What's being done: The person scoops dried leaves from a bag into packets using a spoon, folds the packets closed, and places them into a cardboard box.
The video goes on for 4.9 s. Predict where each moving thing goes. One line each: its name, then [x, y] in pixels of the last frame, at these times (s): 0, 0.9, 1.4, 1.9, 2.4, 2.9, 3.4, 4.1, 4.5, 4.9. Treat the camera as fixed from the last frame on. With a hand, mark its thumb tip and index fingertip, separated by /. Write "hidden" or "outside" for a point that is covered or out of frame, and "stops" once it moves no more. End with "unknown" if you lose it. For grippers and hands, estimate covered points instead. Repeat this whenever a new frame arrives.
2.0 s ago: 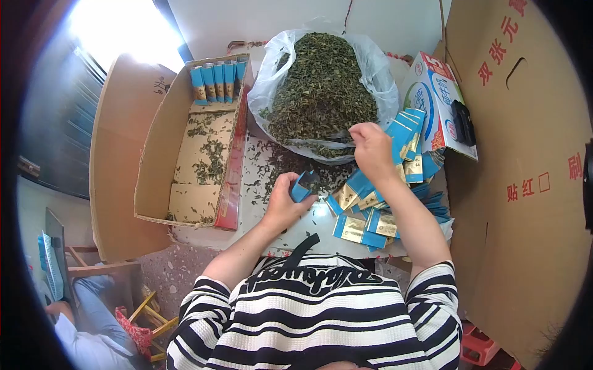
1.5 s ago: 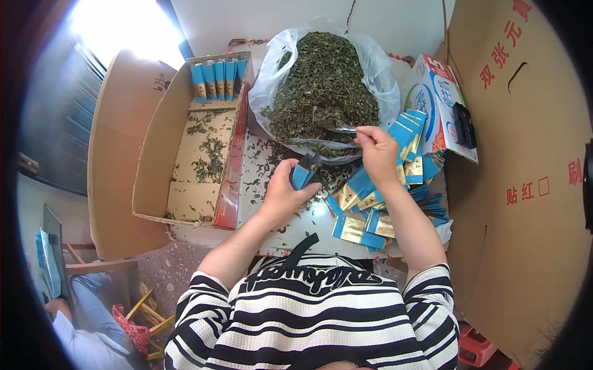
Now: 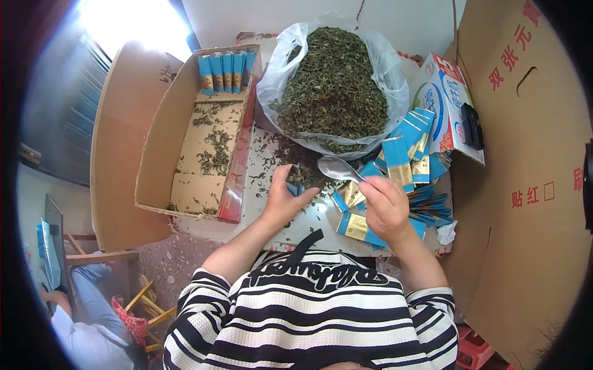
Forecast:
metal spoon: [345, 172] [327, 219] [320, 218] [320, 217] [319, 217] [321, 219] [332, 216] [378, 218] [383, 213] [369, 205]
blue and gold packet: [297, 181] [187, 73] [197, 71] [197, 70] [200, 69] [197, 64] [199, 66] stops
blue and gold packet: [352, 191] [352, 191] [352, 191] [352, 191] [352, 191] [352, 191] [352, 191] [365, 183] [353, 186] [337, 195]
left hand: [314, 191]/[297, 167] [211, 73]/[193, 74] [213, 73]/[192, 75] [209, 77]/[194, 74] [207, 73]/[195, 69] [201, 70]/[187, 58] [247, 55]/[239, 36] [353, 200]/[354, 164] [346, 200]/[347, 166] [322, 206]/[331, 171]
right hand: [369, 197]/[363, 184] [344, 230]/[343, 226] [338, 230]/[337, 225] [338, 230]/[337, 225] [338, 231]/[337, 226] [339, 234]/[337, 229] [349, 233]/[349, 228] [390, 237]/[393, 233] [396, 235]/[398, 231] [386, 229]/[386, 217]

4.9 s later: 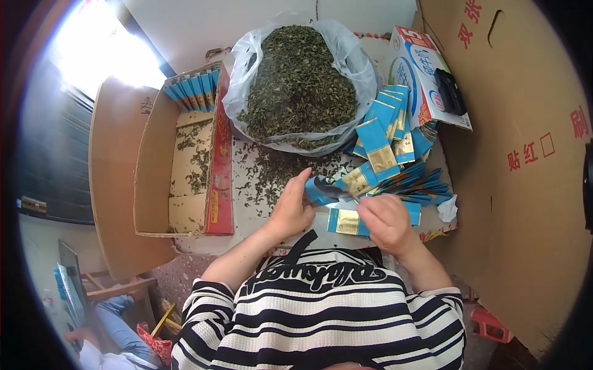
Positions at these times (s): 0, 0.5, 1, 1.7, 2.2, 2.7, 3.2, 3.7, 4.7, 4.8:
metal spoon: [345, 197] [328, 192] [327, 195] [293, 130] [305, 126] [307, 126] [315, 124] [306, 146] [327, 118] [324, 121]
blue and gold packet: [320, 191] [319, 193] [310, 196] [290, 188] [290, 184] [285, 173] [286, 160] [294, 164] stops
left hand: [306, 205]/[307, 168] [325, 213]/[313, 173] [316, 206]/[304, 182] [299, 197]/[280, 178] [299, 194]/[279, 173] [296, 185]/[273, 160] [296, 176]/[273, 151] [306, 182]/[287, 157] [301, 183]/[283, 158] [301, 183]/[282, 158]
right hand: [368, 219]/[364, 206] [344, 206]/[336, 199] [342, 191]/[339, 189] [311, 119]/[309, 122] [320, 119]/[320, 121] [320, 122]/[318, 119] [336, 125]/[333, 122] [334, 148]/[327, 144] [348, 119]/[339, 115] [344, 122]/[336, 118]

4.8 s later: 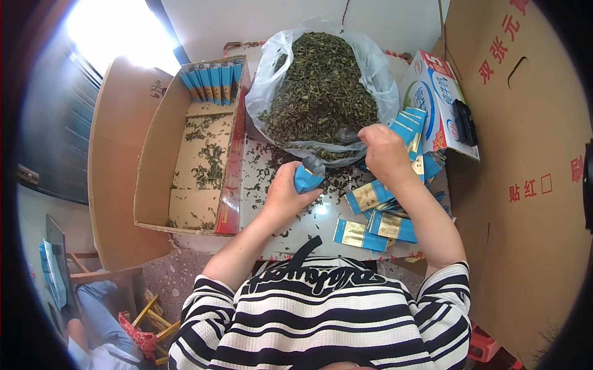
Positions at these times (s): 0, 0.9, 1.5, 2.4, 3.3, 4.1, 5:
metal spoon: [350, 136] [339, 135] [337, 152] [322, 190] [342, 193] [322, 225] [316, 222]
blue and gold packet: [309, 176] [306, 172] [309, 174] [313, 187] [295, 202] [204, 85] [233, 78]
left hand: [317, 192]/[301, 165] [316, 187]/[296, 159] [321, 191]/[302, 160] [322, 204]/[312, 175] [306, 211]/[295, 188] [224, 100]/[205, 87] [236, 94]/[221, 79]
right hand: [369, 139]/[362, 134] [356, 133]/[352, 131] [363, 151]/[359, 148] [341, 214]/[334, 204] [371, 216]/[370, 208] [344, 238]/[343, 233] [337, 233]/[337, 229]

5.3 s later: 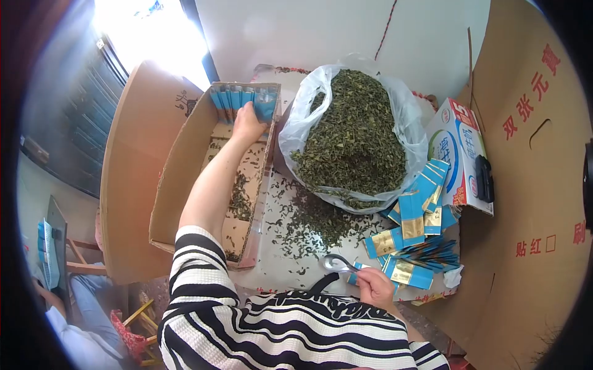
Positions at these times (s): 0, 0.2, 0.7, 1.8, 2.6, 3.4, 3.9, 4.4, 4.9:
metal spoon: [341, 265] [352, 260] [410, 255] [386, 259] [366, 247] [368, 186] [362, 183] [371, 200] [364, 213]
blue and gold packet: [361, 276] [361, 276] [361, 276] [339, 249] [336, 241] [317, 233] [318, 219] [322, 212] [328, 217]
left hand: [265, 125]/[252, 104] [257, 114]/[246, 93] [374, 263]/[384, 244] [335, 270]/[336, 241] [339, 254]/[335, 237] [328, 250]/[315, 228] [333, 241]/[318, 217] [339, 236]/[322, 211] [344, 243]/[333, 214]
right hand: [358, 279]/[359, 274] [372, 275]/[373, 271] [422, 277]/[424, 272] [405, 275]/[408, 271] [383, 241]/[381, 240] [382, 183]/[381, 185] [376, 185]/[375, 182] [392, 203]/[390, 200] [385, 230]/[380, 223]

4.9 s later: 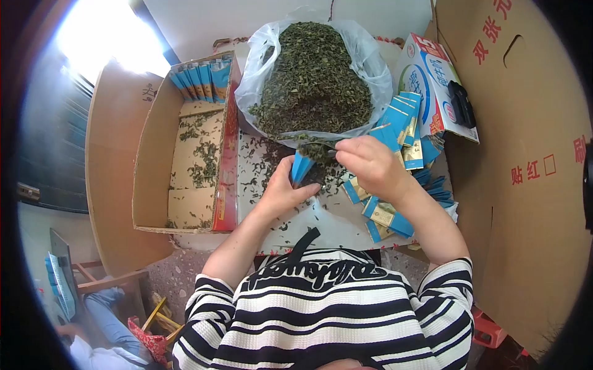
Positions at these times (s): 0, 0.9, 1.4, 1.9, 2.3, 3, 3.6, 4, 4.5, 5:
metal spoon: [324, 147] [339, 127] [329, 117] [331, 146] [315, 163] [317, 172] [338, 184] [324, 213] stops
blue and gold packet: [301, 166] [297, 172] [295, 163] [304, 168] [304, 171] [308, 181] [297, 179] [175, 102] [194, 83] [206, 81]
left hand: [317, 188]/[301, 160] [308, 181]/[293, 160] [311, 175]/[295, 157] [324, 189]/[312, 169] [322, 186]/[306, 163] [317, 198]/[303, 163] [310, 197]/[289, 167] [218, 111]/[190, 83] [215, 92]/[194, 88] [221, 94]/[201, 84]
right hand: [352, 162]/[343, 155] [352, 126]/[348, 121] [348, 117]/[345, 117] [356, 142]/[353, 140] [341, 183]/[334, 175] [344, 197]/[336, 186] [365, 202]/[367, 197] [348, 222]/[347, 219] stops

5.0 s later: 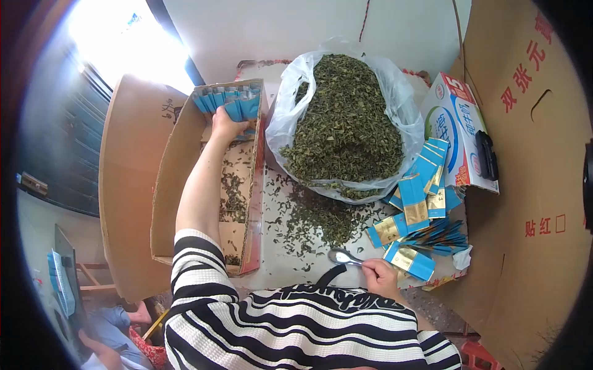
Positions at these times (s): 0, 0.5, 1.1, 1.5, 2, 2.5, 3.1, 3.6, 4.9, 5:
metal spoon: [346, 258] [346, 258] [355, 270] [359, 277] [358, 279] hidden hidden [379, 277] [360, 247] [362, 241]
blue and gold packet: [409, 260] [409, 260] [409, 260] [409, 260] [409, 260] [418, 265] [410, 260] [378, 243] [342, 232] [340, 231]
left hand: [247, 124]/[226, 111] [227, 116]/[212, 97] outside outside outside/[415, 365] [411, 285]/[427, 258] [406, 279]/[411, 253] [382, 270]/[381, 236] [347, 249]/[342, 223] [346, 248]/[340, 222]
right hand: [366, 267]/[365, 265] [366, 270]/[365, 267] [367, 278]/[368, 275] [371, 284]/[371, 282] [370, 288]/[369, 285] [360, 283]/[359, 273] [360, 290]/[357, 285] [394, 281]/[393, 279] [372, 257]/[370, 254] [371, 245]/[372, 240]

